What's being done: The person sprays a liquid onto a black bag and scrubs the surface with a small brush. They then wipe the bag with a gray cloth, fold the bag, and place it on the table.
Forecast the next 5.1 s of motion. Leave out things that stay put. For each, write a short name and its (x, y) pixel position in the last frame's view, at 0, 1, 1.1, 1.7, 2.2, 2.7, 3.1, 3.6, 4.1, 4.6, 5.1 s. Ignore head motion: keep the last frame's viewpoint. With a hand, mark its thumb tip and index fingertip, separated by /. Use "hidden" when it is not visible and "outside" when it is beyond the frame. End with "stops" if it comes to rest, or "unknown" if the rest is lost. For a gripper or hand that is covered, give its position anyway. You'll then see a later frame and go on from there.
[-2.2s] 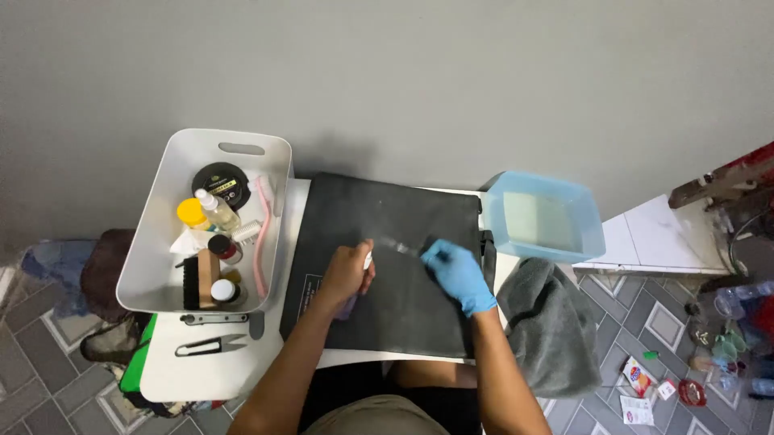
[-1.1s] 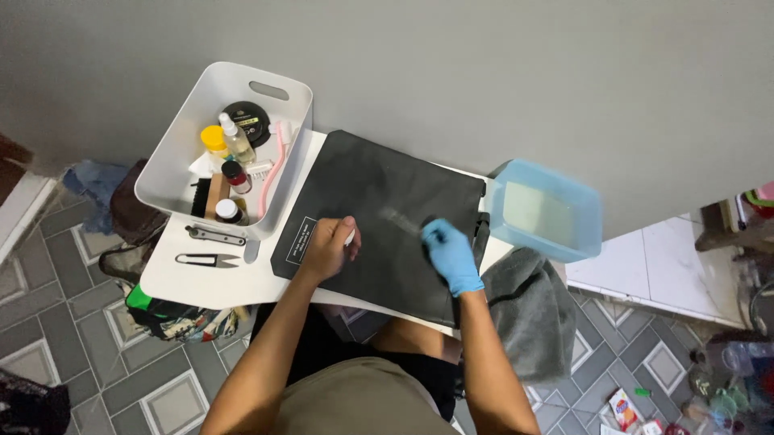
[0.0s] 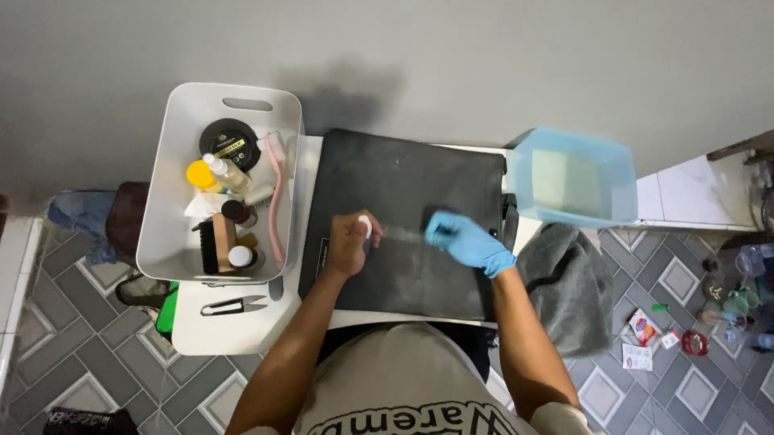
small spray bottle with white nozzle and purple liquid: (362, 231) (356, 233) (355, 233) (354, 237) (354, 236) (316, 293) (265, 316) (271, 318) (303, 315) (346, 278) (344, 274)
small clear gray toothbrush: (420, 237) (440, 249) (455, 217) (450, 229) (455, 275) (385, 241) (384, 243) (581, 183) (466, 212) (455, 204) (423, 203)
left hand: (365, 221)/(381, 237) (350, 222)/(374, 237) (350, 224)/(373, 238) (347, 228)/(371, 240) (346, 228)/(372, 240) (343, 289)/(337, 287) (281, 300)/(288, 301) (295, 305)/(280, 288) (327, 308)/(322, 295) (369, 280)/(367, 270) (370, 278)/(367, 268)
right hand: (430, 237)/(430, 238) (446, 253)/(442, 255) (473, 232)/(473, 234) (469, 243)/(471, 245) (461, 280)/(457, 280) (418, 255)/(403, 249) (417, 253)/(402, 245) (594, 186)/(587, 187) (490, 227)/(484, 217) (468, 222)/(464, 214) (446, 225)/(428, 198)

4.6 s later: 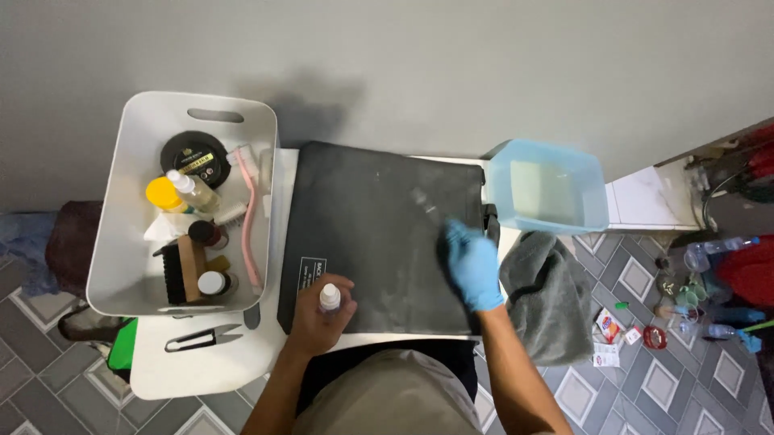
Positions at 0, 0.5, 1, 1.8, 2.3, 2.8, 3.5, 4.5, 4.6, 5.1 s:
small clear gray toothbrush: (437, 217) (405, 217) (410, 213) (425, 201) (416, 180) (382, 177) (536, 168) (342, 234) (363, 184) (328, 211)
right hand: (451, 235)/(446, 227) (429, 239)/(409, 212) (420, 231)/(412, 210) (431, 212)/(417, 196) (413, 198)/(415, 174) (384, 187)/(378, 174) (543, 178)/(540, 170) (355, 236)/(336, 231) (371, 190)/(359, 181) (341, 208)/(325, 207)

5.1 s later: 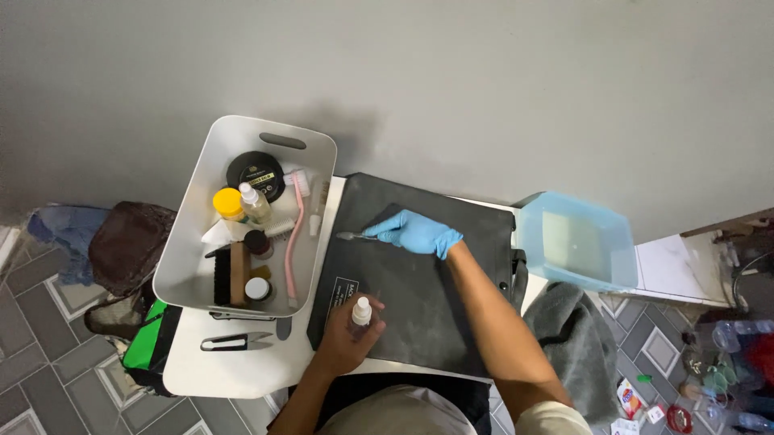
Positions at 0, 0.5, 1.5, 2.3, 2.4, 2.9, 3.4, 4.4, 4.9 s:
small clear gray toothbrush: (366, 238) (372, 208) (396, 254) (446, 229) (413, 260) (452, 235) (441, 280) (467, 270) (576, 237)
right hand: (378, 236)/(364, 234) (377, 211)/(364, 204) (395, 258)/(386, 253) (449, 235)/(442, 230) (421, 267)/(410, 257) (459, 241)/(454, 232) (446, 288)/(443, 284) (475, 279)/(473, 276) (579, 243)/(583, 241)

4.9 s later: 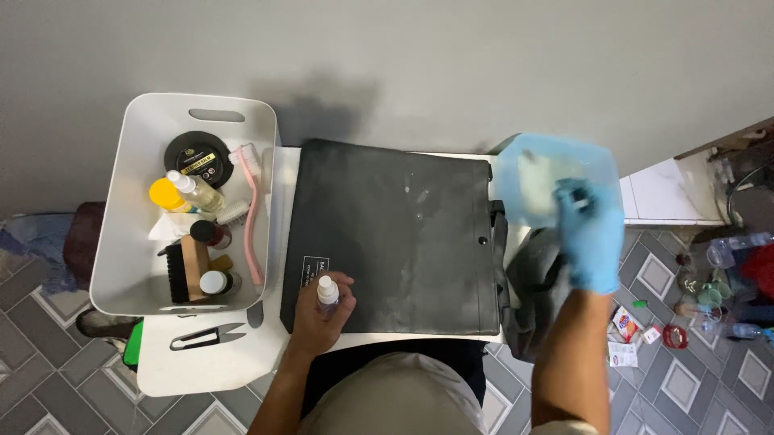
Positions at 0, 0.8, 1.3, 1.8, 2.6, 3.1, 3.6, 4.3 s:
small spray bottle with white nozzle and purple liquid: (328, 295) (326, 302) (288, 321) (287, 319) (285, 321) (280, 332) stops
small clear gray toothbrush: (553, 180) (416, 269) (435, 298) (428, 322) (387, 256) (350, 292) (339, 238) (420, 221)
left hand: (353, 296)/(352, 285) (352, 299)/(348, 292) (314, 316)/(315, 308) (314, 314)/(314, 305) (313, 318)/(311, 308) (304, 333)/(310, 317) stops
right hand: (556, 186)/(561, 183) (424, 277)/(419, 273) (437, 302)/(433, 303) (429, 327)/(425, 325) (401, 266)/(399, 264) (348, 295)/(347, 295) (339, 246)/(334, 246) (428, 225)/(421, 228)

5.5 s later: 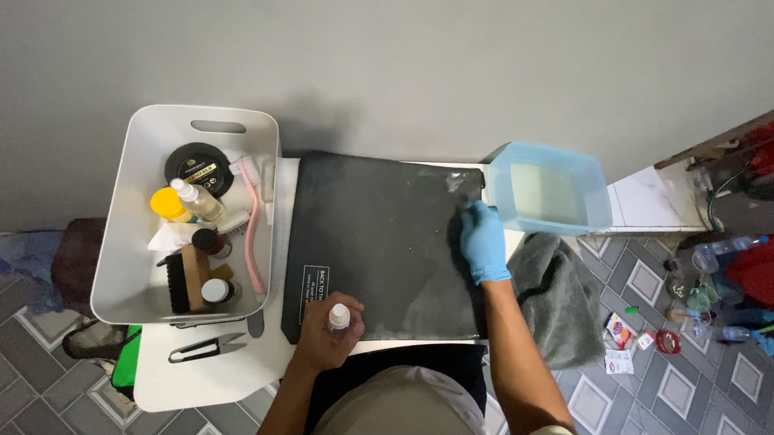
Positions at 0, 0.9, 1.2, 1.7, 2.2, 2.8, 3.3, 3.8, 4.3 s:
small clear gray toothbrush: (463, 202) (482, 189) (467, 192) (441, 241) (547, 197) (502, 233) (434, 265) (500, 247) (478, 284)
right hand: (465, 217)/(461, 215) (477, 210)/(472, 192) (465, 215)/(458, 190) (465, 246)/(448, 231) (556, 203)/(547, 195) (500, 256)/(494, 249) (458, 270)/(446, 256) (497, 259)/(494, 250) (491, 298)/(479, 285)

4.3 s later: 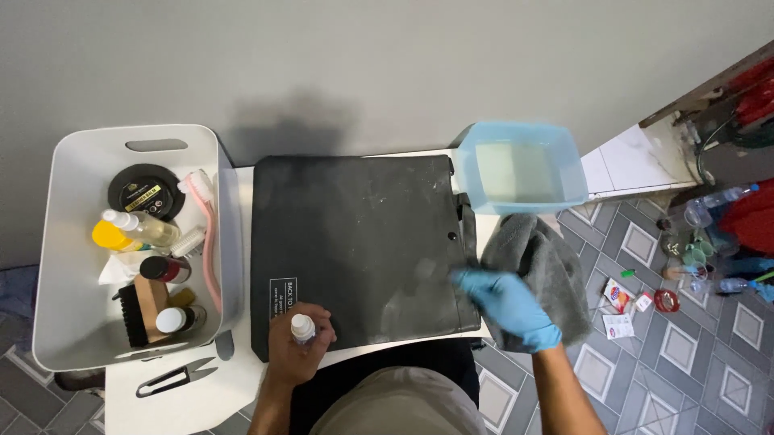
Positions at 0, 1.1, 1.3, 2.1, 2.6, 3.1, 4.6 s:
small clear gray toothbrush: (451, 275) (487, 303) (493, 284) (473, 260) (498, 249) (527, 174) (480, 326)
right hand: (465, 289)/(452, 276) (498, 308)/(489, 307) (502, 291)/(497, 292) (486, 271)/(486, 276) (506, 256)/(504, 260) (538, 187)/(535, 187) (471, 349)/(472, 347)

